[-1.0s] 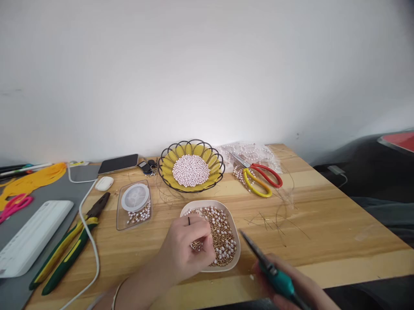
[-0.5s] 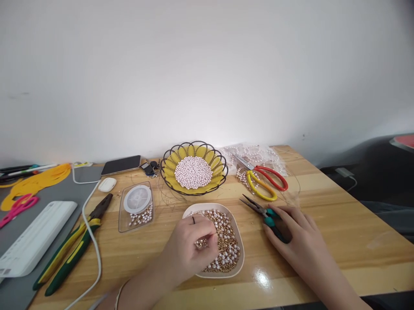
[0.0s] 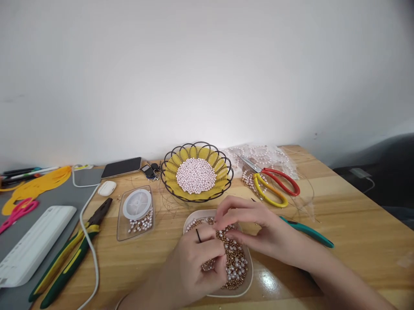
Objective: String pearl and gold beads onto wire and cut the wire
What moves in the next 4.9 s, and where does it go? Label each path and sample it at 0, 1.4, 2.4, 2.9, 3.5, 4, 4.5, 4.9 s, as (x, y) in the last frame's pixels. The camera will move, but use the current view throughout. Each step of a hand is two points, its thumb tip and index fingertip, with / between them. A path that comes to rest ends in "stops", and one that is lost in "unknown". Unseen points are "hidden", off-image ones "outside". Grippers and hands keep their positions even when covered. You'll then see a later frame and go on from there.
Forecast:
wire strung with pearl and gold beads: (219, 234) (211, 241) (212, 243) (211, 221) (213, 217) (213, 219) (216, 226) (218, 230)
left hand: (216, 251)/(214, 269) (212, 260)/(208, 274) (211, 267)/(206, 278) (215, 246)/(215, 261) (220, 248)/(219, 249) (211, 232)/(206, 234) (210, 229)/(213, 234) (213, 236)/(215, 239)
right hand: (225, 232)/(216, 235) (217, 242)/(211, 248) (215, 246)/(214, 250) (226, 213)/(226, 221) (229, 209)/(228, 216) (222, 216)/(222, 223) (226, 219)/(225, 228) (225, 228)/(224, 237)

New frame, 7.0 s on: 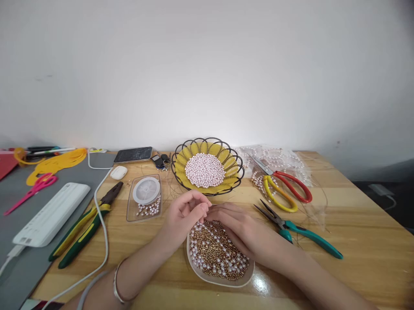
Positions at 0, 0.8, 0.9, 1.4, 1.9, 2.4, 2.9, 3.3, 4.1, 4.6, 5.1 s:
left hand: (207, 204)/(208, 208) (204, 201)/(204, 205) (204, 200)/(204, 205) (204, 201)/(203, 206) (203, 199)/(202, 206) (202, 201)/(201, 210) (204, 204)/(201, 211) stops
right hand: (220, 224)/(202, 223) (225, 217)/(209, 221) (221, 228)/(201, 229) (223, 218)/(207, 222) (223, 222)/(209, 229) (226, 217)/(214, 222) (224, 223)/(208, 229) (230, 214)/(218, 220) (224, 223)/(208, 225) (229, 220)/(213, 212) (228, 207)/(226, 218)

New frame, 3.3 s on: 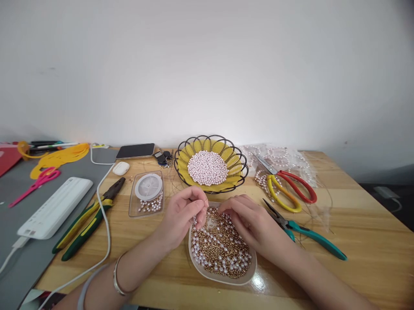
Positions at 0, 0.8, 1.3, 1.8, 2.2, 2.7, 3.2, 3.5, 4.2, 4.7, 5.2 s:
right hand: (233, 212)/(221, 217) (227, 220)/(211, 223) (232, 218)/(215, 209) (231, 205)/(229, 215) (235, 205)/(223, 209) (238, 202)/(226, 207) (234, 207)/(220, 211) (240, 202)/(225, 202) (243, 200)/(228, 201) (238, 205)/(224, 207) (241, 201)/(225, 204)

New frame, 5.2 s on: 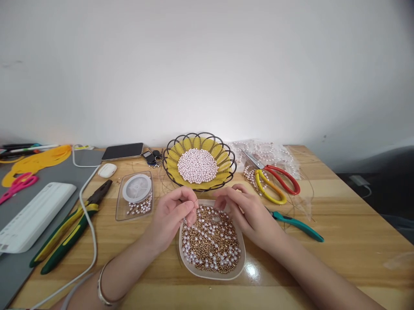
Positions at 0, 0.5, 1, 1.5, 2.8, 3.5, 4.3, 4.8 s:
wire strung with pearl and gold beads: (195, 230) (195, 230) (196, 230) (196, 230) (197, 232) (206, 225) (193, 226) (194, 226)
left hand: (197, 201)/(194, 210) (199, 201)/(194, 211) (198, 201)/(194, 211) (199, 200)/(193, 211) (200, 205)/(198, 213) (211, 216)/(206, 221) (209, 222)/(205, 227) (211, 223)/(205, 227)
right hand: (229, 198)/(214, 202) (222, 213)/(203, 216) (224, 207)/(209, 211) (228, 200)/(212, 201) (224, 216)/(224, 225) (224, 207)/(224, 204) (224, 213)/(225, 194) (222, 214)/(222, 199)

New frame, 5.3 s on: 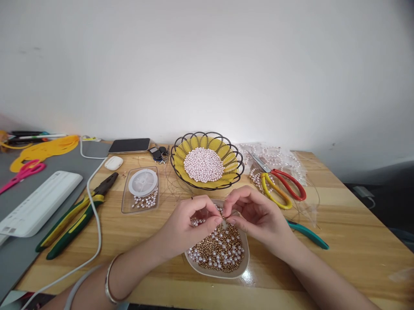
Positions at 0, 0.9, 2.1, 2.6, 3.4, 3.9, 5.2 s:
left hand: (223, 220)/(218, 226) (219, 212)/(215, 218) (218, 212)/(215, 219) (217, 212)/(215, 219) (219, 212)/(216, 219) (219, 212)/(215, 219) (216, 217)/(212, 223)
right hand: (229, 217)/(229, 207) (226, 210)/(228, 218) (237, 200)/(233, 214) (236, 200)/(237, 220) (225, 217)/(227, 224) (226, 216)/(227, 224) (233, 210)/(235, 208)

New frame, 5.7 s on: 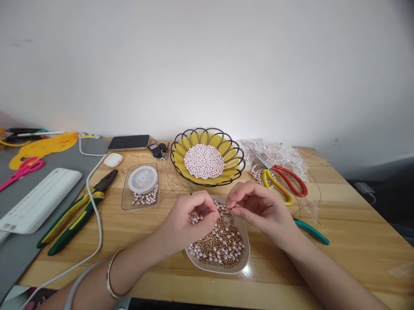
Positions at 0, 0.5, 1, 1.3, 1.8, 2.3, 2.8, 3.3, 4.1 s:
left hand: (218, 215)/(214, 222) (220, 213)/(216, 220) (220, 213)/(217, 220) (219, 213)/(216, 221) (215, 218)/(209, 224) (216, 221)/(210, 225) (220, 214)/(218, 221) (222, 213)/(221, 219) (218, 205)/(217, 213)
right hand: (232, 209)/(234, 206) (233, 208)/(234, 206) (235, 208)/(238, 205) (237, 207)/(239, 203) (234, 213)/(233, 206) (231, 217)/(223, 207) (231, 217)/(231, 208) (234, 212)/(237, 210) (234, 206)/(248, 218)

